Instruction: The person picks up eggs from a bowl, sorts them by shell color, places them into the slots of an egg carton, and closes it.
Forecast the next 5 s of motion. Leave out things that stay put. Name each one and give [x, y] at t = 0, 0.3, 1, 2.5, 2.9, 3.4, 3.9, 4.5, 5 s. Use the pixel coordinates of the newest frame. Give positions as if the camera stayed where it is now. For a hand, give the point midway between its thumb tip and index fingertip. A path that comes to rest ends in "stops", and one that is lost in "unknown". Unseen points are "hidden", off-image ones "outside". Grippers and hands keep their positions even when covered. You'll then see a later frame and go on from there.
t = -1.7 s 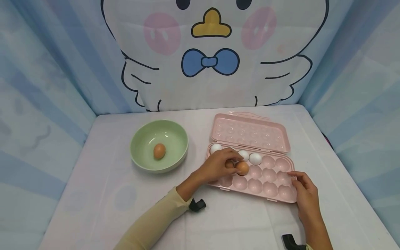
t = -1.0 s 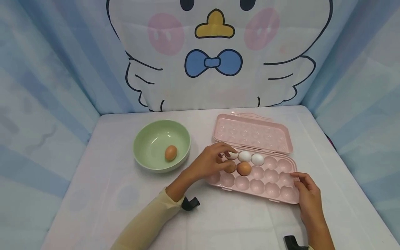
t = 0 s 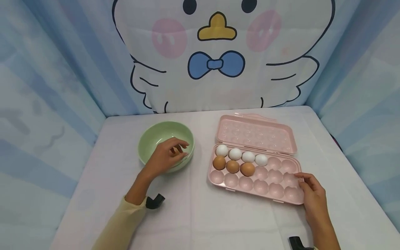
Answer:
brown egg: [171, 151] [171, 151] [161, 150] [161, 154] [164, 149] [181, 144] [203, 146] [234, 152] [257, 163]
left hand: [190, 150] [178, 148] [162, 147] [165, 153] [169, 150] [186, 145] [207, 145] [237, 152] [259, 163]

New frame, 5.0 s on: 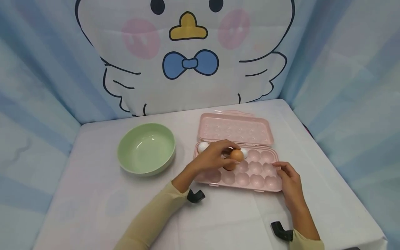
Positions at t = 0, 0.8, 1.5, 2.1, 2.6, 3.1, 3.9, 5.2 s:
brown egg: [236, 156] [242, 165] [242, 166] [242, 166] [242, 166] [242, 166] [242, 166] hidden
pink egg carton with hinged lid: [236, 149] [236, 149] [236, 149] [236, 149] [236, 149] [236, 150] [237, 147] [238, 161]
left hand: [239, 157] [245, 164] [243, 164] [239, 154] [209, 122] [208, 120] [204, 119] [196, 146]
right hand: [277, 165] [277, 165] [277, 165] [277, 164] [283, 146] [269, 127] [272, 124] [299, 159]

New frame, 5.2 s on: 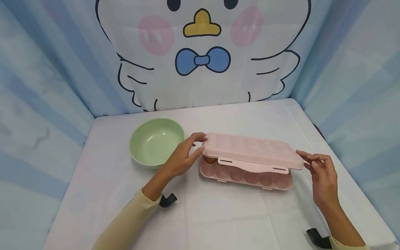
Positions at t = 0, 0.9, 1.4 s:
left hand: [207, 142] [225, 166] [231, 170]
right hand: [310, 159] [261, 172] [257, 176]

